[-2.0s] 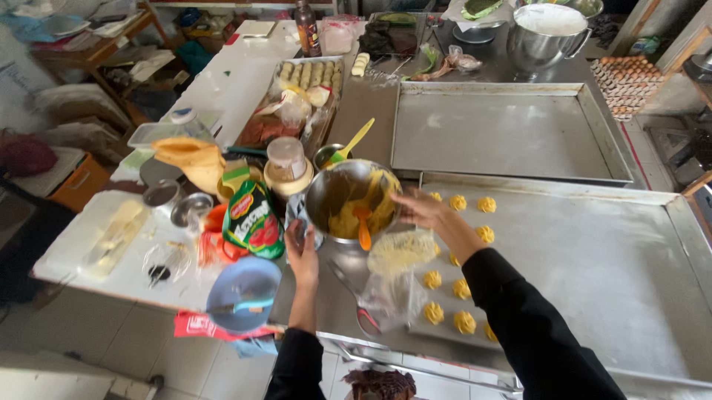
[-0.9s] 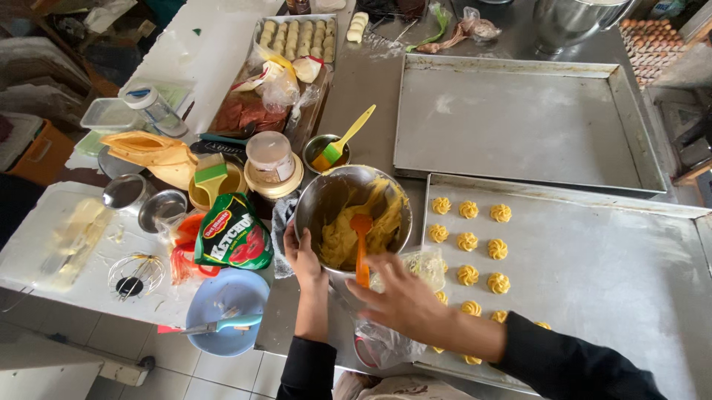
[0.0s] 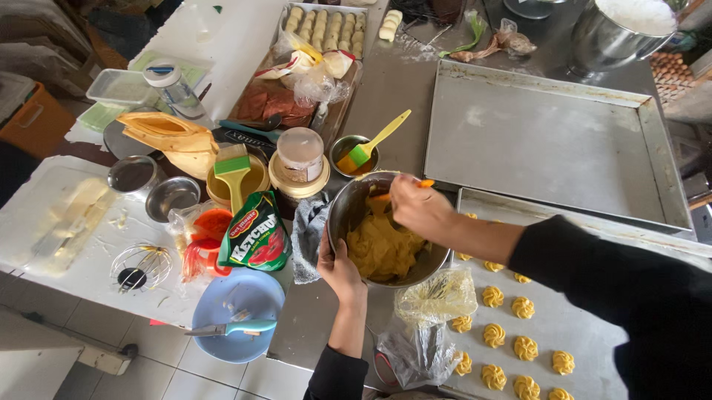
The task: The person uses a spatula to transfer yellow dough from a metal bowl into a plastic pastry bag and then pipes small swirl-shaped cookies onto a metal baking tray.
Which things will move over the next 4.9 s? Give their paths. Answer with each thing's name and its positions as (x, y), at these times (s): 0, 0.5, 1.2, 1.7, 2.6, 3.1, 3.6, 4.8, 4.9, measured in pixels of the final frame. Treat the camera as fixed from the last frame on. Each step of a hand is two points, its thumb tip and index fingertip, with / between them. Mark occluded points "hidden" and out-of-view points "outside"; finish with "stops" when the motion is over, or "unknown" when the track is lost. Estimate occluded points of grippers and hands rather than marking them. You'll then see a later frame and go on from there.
metal mixing bowl of yellow dough: (388, 229) (386, 226) (383, 222) (381, 221) (387, 222) (389, 222) (385, 219) (403, 215) (406, 218)
orange spatula: (392, 196) (399, 178) (399, 165) (415, 176) (420, 203) (408, 235) (394, 239) (408, 248) (409, 245)
left hand: (341, 241)/(332, 221) (338, 237)/(329, 219) (338, 238)/(329, 219) (340, 241)/(328, 221) (341, 239)/(331, 221) (344, 240)/(334, 222) (341, 240)/(330, 220) (351, 237)/(340, 212) (358, 237)/(345, 211)
right hand: (415, 196)/(419, 189) (420, 191)/(426, 179) (417, 164)/(429, 151) (444, 186)/(445, 176) (437, 205)/(448, 200) (424, 229)/(427, 226) (409, 241)/(413, 233) (414, 249)/(420, 250) (416, 250)/(424, 249)

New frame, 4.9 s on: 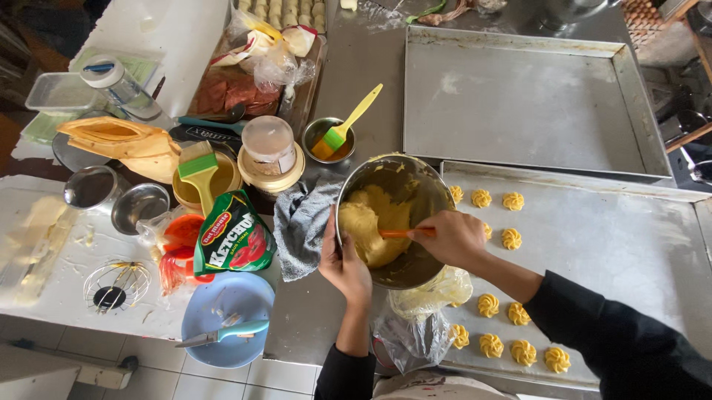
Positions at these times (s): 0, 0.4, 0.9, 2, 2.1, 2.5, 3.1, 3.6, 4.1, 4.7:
metal mixing bowl of yellow dough: (395, 221) (404, 229) (378, 239) (376, 252) stops
orange spatula: (403, 233) (423, 241) (499, 216) (516, 258) (514, 259) (519, 269) (531, 302) (480, 337) (455, 337) (466, 339)
clear plastic pastry bag: (418, 316) (418, 316) (418, 316) (415, 323) (414, 320) (410, 323) outside outside outside outside
left hand: (349, 234)/(331, 209) (355, 243)/(338, 219) (309, 249)/(297, 235) (398, 346)/(395, 329) (400, 332)/(399, 316) (403, 316)/(400, 307) (358, 358)/(371, 340) (357, 376)/(372, 349) (357, 394)/(382, 366) (347, 376)/(359, 359)
right hand: (410, 237)/(418, 234) (443, 251)/(447, 247) (541, 240)/(550, 229) (554, 275)/(562, 268) (552, 277)/(560, 270) (557, 286)/(563, 278) (568, 312)/(560, 297) (526, 330)/(519, 313) (497, 323)/(489, 313) (506, 311)/(480, 332)

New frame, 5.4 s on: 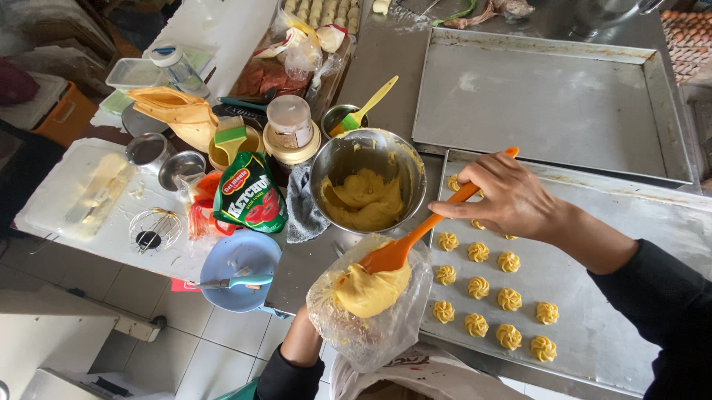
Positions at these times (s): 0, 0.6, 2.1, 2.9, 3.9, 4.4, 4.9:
orange spatula: (429, 223) (440, 203) (382, 183) (384, 189) (394, 170) (414, 211) (450, 184)
clear plastic pastry bag: (369, 307) (380, 310) (305, 236) (295, 237) (351, 250) (371, 288) (357, 291)
left hand: (355, 272)/(374, 270) (372, 264)/(390, 264) (306, 225)/(301, 207) (299, 240)/(287, 218) (345, 224)/(359, 206) (361, 252)/(377, 238) (361, 265)/(370, 243)
right hand: (469, 203)/(429, 214) (472, 167)/(432, 190) (391, 178)/(394, 182) (389, 179)/(393, 182) (414, 164)/(404, 150) (426, 197)/(423, 193) (480, 161)/(464, 172)

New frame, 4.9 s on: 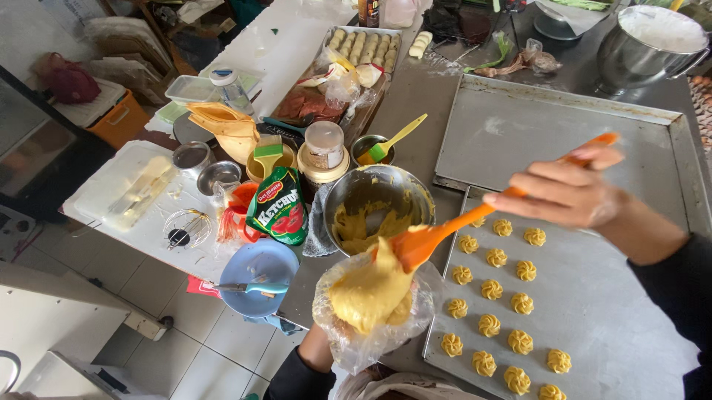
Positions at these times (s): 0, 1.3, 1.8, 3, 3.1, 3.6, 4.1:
orange spatula: (473, 216) (421, 215) stops
clear plastic pastry bag: (374, 308) (360, 303) (384, 309) (416, 302) (419, 300) (430, 299) (419, 287)
left hand: (380, 282)/(391, 263) (351, 298)/(368, 274) (384, 315)/(388, 278) (377, 303)/(384, 310) (365, 315)/(374, 304) (367, 303)/(384, 314) (356, 289)/(363, 287)
right hand: (503, 195)/(488, 203) (414, 275)/(401, 272) (445, 318)/(439, 317) (484, 295)/(468, 277) (486, 296)/(474, 280) (494, 288)/(481, 279) (488, 278)/(482, 273)

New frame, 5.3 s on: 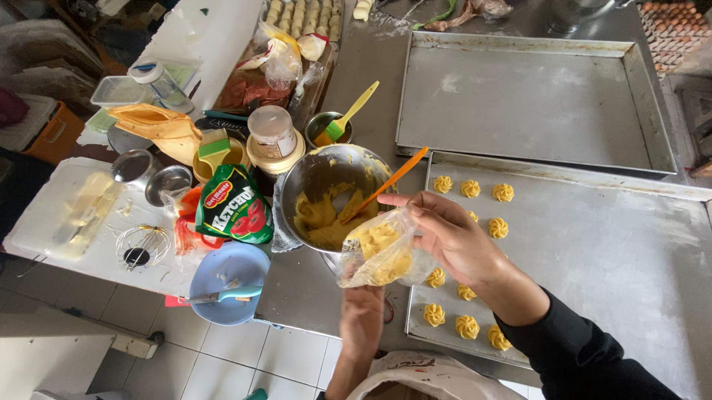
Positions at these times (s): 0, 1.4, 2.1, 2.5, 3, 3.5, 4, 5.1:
clear plastic pastry bag: (384, 249) (391, 265) (395, 258) (396, 257) (394, 260) (391, 262) (385, 256) (375, 258)
left hand: (372, 308)/(359, 260) (419, 283)/(358, 242) (369, 265)/(357, 238) (364, 255)/(367, 242) (374, 260)/(369, 237) (375, 251)/(375, 245) (366, 246)/(366, 232) (363, 235)/(374, 242)
right hand: (417, 206)/(408, 220) (412, 259)/(406, 243) (420, 231)/(414, 229) (418, 229)/(407, 225) (401, 242)/(402, 233) (392, 241)/(393, 235) (391, 242)/(387, 225) (388, 292)/(380, 220)

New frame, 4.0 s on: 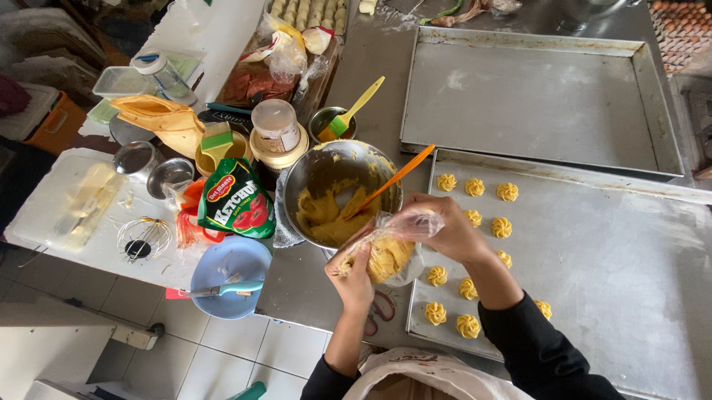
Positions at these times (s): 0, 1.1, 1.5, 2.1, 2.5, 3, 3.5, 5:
clear plastic pastry bag: (387, 252) (377, 255) (380, 244) (371, 237) (386, 231) (382, 228) (380, 226) (387, 233)
left hand: (368, 243)/(367, 229) (365, 232)/(376, 239) (366, 218)/(370, 232) (358, 197)/(364, 216) (395, 187)/(395, 208) (393, 185)/(385, 204) (381, 175)/(380, 198) (391, 211)/(402, 201)
right hand: (393, 239)/(389, 222) (390, 289)/(382, 217) (370, 281)/(380, 208) (373, 288)/(367, 238) (370, 268)/(366, 208) (365, 250)/(365, 218) (364, 247)/(366, 227) (365, 262)/(373, 218)

